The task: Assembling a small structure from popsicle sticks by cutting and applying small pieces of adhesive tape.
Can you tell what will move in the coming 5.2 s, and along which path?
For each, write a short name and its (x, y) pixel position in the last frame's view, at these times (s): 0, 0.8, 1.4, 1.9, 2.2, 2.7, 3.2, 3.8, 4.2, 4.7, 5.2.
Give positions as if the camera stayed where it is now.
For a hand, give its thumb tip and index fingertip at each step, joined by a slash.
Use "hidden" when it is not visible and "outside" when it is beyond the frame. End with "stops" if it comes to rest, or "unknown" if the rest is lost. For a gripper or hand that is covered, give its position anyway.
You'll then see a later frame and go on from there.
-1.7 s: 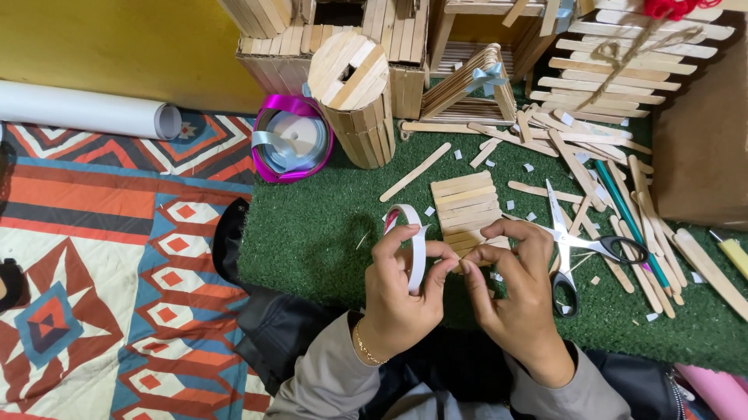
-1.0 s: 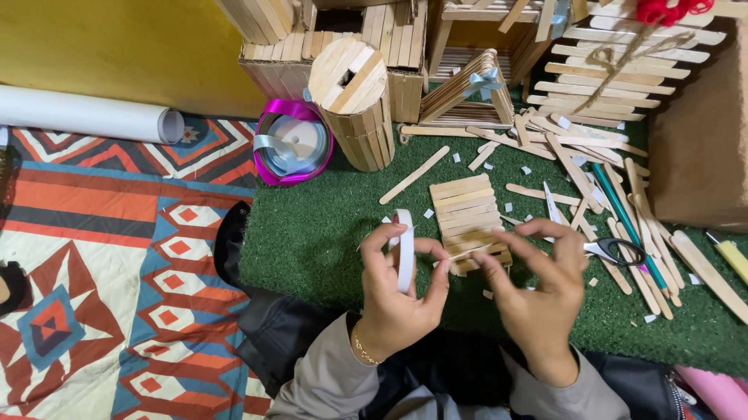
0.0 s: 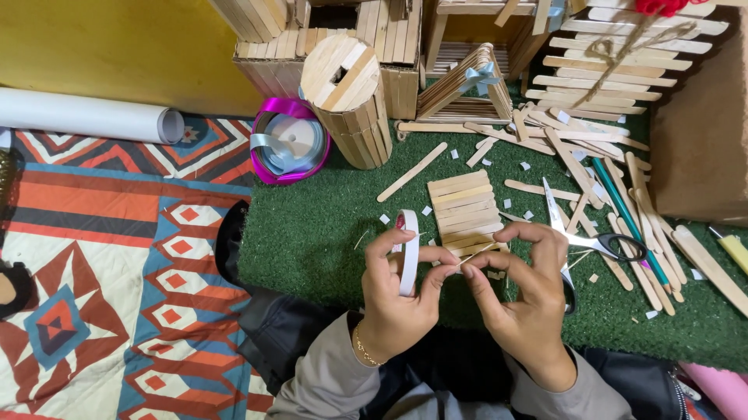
roll of white adhesive tape: (407, 250) (407, 250) (401, 247) (382, 236) (381, 233) (376, 230) (377, 236) (378, 248) (388, 241) (400, 247) (384, 237)
thin split popsicle stick: (477, 253) (474, 263) (468, 265) (456, 244) (460, 244) (460, 250) (464, 256) (463, 251) (463, 263) (466, 266) (468, 250)
left hand: (450, 266)/(412, 234) (446, 269)/(411, 233) (443, 266)/(406, 222) (419, 250)/(380, 208) (425, 260)/(378, 206) (411, 250)/(371, 201) (439, 269)/(379, 219) (423, 271)/(378, 228) (428, 263)/(388, 208) (431, 277)/(403, 213) (395, 255)/(385, 211)
right hand: (464, 271)/(472, 265) (467, 274)/(486, 260) (464, 273)/(469, 260) (453, 259)/(452, 246) (462, 252)/(460, 228) (467, 250)/(469, 230) (458, 260)/(464, 246) (457, 266)/(464, 255) (447, 283)/(458, 266) (475, 282)/(464, 272) (432, 293)/(462, 305)

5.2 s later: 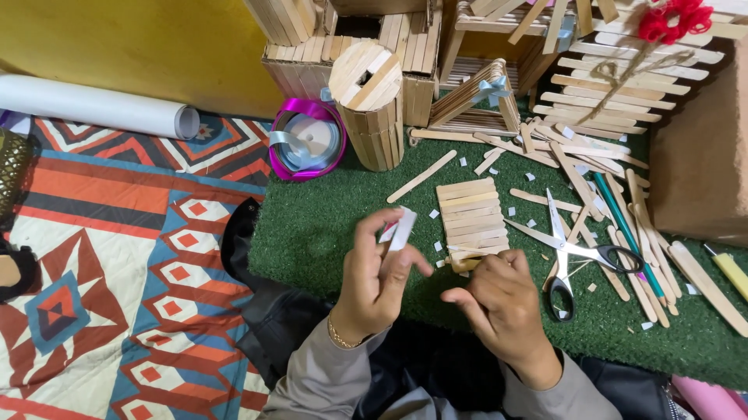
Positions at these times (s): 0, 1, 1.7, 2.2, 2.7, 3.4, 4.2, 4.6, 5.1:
roll of white adhesive tape: (397, 237) (428, 236) (406, 230) (397, 232) (393, 232) (368, 247) stops
black-handled scissors: (562, 247) (562, 247) (562, 246) (573, 250) (640, 236) (429, 277) (422, 272) stops
left hand: (408, 254)/(400, 212) (440, 280)/(447, 237) (419, 248)/(413, 232) (405, 236)/(407, 234) (403, 235)/(405, 235) (391, 243)/(389, 237) (396, 246)/(397, 242) stops
right hand: (439, 294)/(467, 308) (455, 284)/(456, 275) (566, 307)/(598, 263) (577, 297)/(598, 265) (615, 314)/(681, 210) (430, 323)/(431, 272) (425, 325)/(424, 275) stops

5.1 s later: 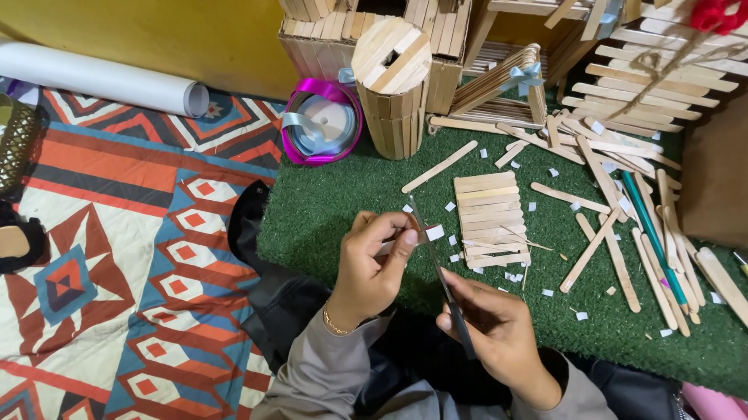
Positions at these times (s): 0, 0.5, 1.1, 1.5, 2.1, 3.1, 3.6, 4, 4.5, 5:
roll of white adhesive tape: (388, 243) (388, 242) (387, 242) (389, 238) (389, 219) (385, 218) stops
black-handled scissors: (437, 266) (438, 266) (436, 265) (444, 261) (464, 253) (443, 262) (588, 220) (581, 237) stops
small white tape piece: hidden hidden hidden (435, 233) (434, 219) (412, 250) (440, 254) (476, 272) (490, 276) (551, 258)
left hand: (415, 238)/(419, 232) (414, 240)/(417, 233) (413, 237)/(415, 232) (408, 234)/(413, 225) (407, 241)/(410, 223) (399, 239)/(407, 237) (430, 249)/(438, 255) (469, 278)/(470, 265) (478, 274)/(476, 260) (463, 244)/(468, 233)
right hand: (437, 322)/(439, 271) (436, 322)/(436, 273) (437, 320)/(436, 274) (450, 318)/(447, 274) (457, 300)/(476, 250) (462, 296)/(461, 256) (574, 272)/(622, 239) (586, 282)/(615, 265) (488, 293)/(495, 279) (554, 265)/(563, 260)

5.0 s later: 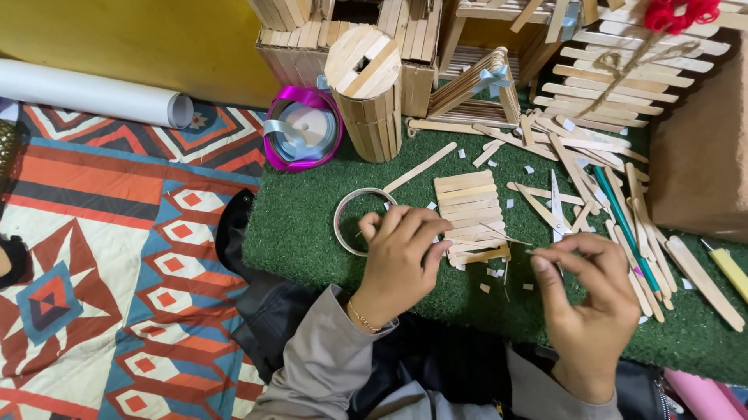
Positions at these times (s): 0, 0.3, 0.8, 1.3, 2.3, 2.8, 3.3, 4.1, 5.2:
thin split popsicle stick: (475, 245) (477, 246) (473, 252) (475, 258) (480, 268) (482, 273) (480, 275) (479, 280) (482, 281)
small white tape piece: (529, 251) (529, 248) (494, 254) (493, 258) (495, 266) hidden hidden hidden hidden
left hand: (445, 241)/(449, 230) (450, 243)/(451, 241) (443, 253)/(447, 254) (449, 260)/(452, 262) (454, 272)/(458, 272) (456, 275)/(457, 280) (453, 276)/(456, 281) (451, 282)/(454, 289) (451, 286)/(458, 292)
right hand: (532, 258)/(540, 252) (529, 254)/(534, 247) (496, 265)/(497, 258) (494, 266)/(498, 261) (494, 270)/(504, 269) (495, 275)/(505, 276) (492, 280)/(507, 277) (489, 278)/(505, 269) (509, 274)/(503, 267)

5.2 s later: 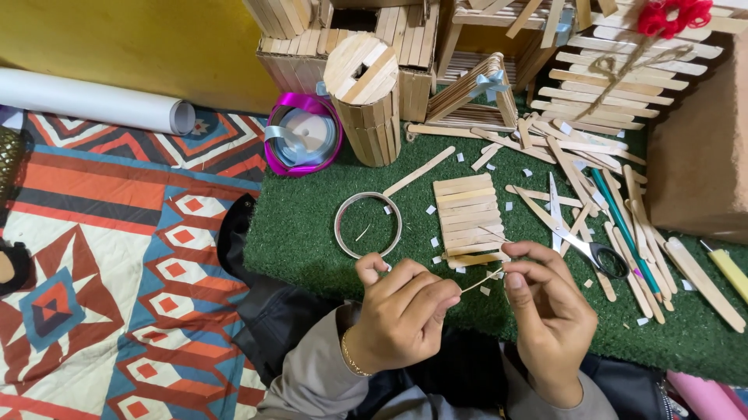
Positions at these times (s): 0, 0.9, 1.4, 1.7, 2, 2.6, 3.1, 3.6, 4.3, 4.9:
thin split popsicle stick: (480, 282) (484, 297) (481, 289) (484, 281) (477, 271) (448, 250) (436, 250) (440, 253) stops
small white tape piece: hidden (508, 289) (497, 284) (500, 276) (492, 269) (467, 255) (453, 262) hidden hidden hidden
left hand: (450, 288)/(457, 293) (455, 303)/(456, 311) (457, 297)/(458, 296) (461, 295)/(470, 281) (458, 275)/(466, 271) (457, 255)/(459, 248) (443, 255)/(446, 248) (443, 266)/(453, 249) (445, 264)/(459, 257) (446, 269)/(459, 258)
right hand: (507, 276)/(501, 268) (517, 287)/(512, 283) (511, 284)/(503, 280) (517, 272)/(498, 269) (505, 273)/(504, 257) (477, 267)/(478, 252) (474, 267)/(482, 252) (458, 287)/(467, 277) (457, 292)/(474, 285) (457, 293)/(472, 285)

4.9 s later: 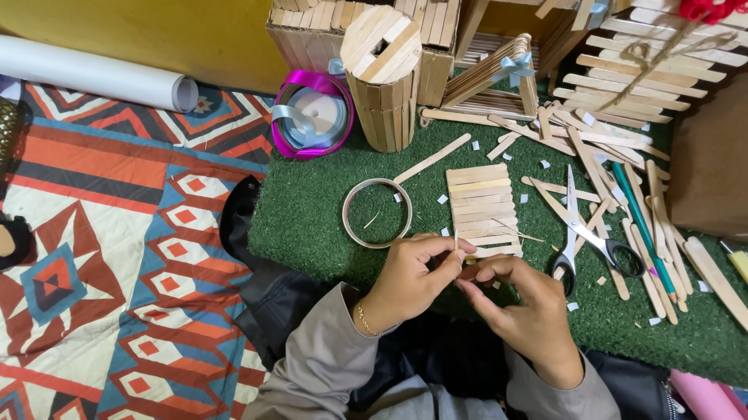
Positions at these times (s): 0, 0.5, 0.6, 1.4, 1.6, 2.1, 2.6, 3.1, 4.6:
thin split popsicle stick: (456, 245) (457, 247) (458, 251) (469, 243) (484, 243) (484, 252) stops
left hand: (457, 261)/(471, 250) (459, 260)/(471, 253) (459, 259)/(471, 254) (468, 254)/(476, 247) (468, 258)/(475, 248) (473, 265)/(480, 258) stops
right hand: (466, 286)/(483, 279) (470, 285)/(482, 271) (470, 283)/(484, 270) (501, 278)/(488, 265) (499, 260)/(505, 241) (487, 265)/(493, 251) (487, 269)/(494, 250) (489, 265)/(494, 243) (499, 271)/(497, 260)

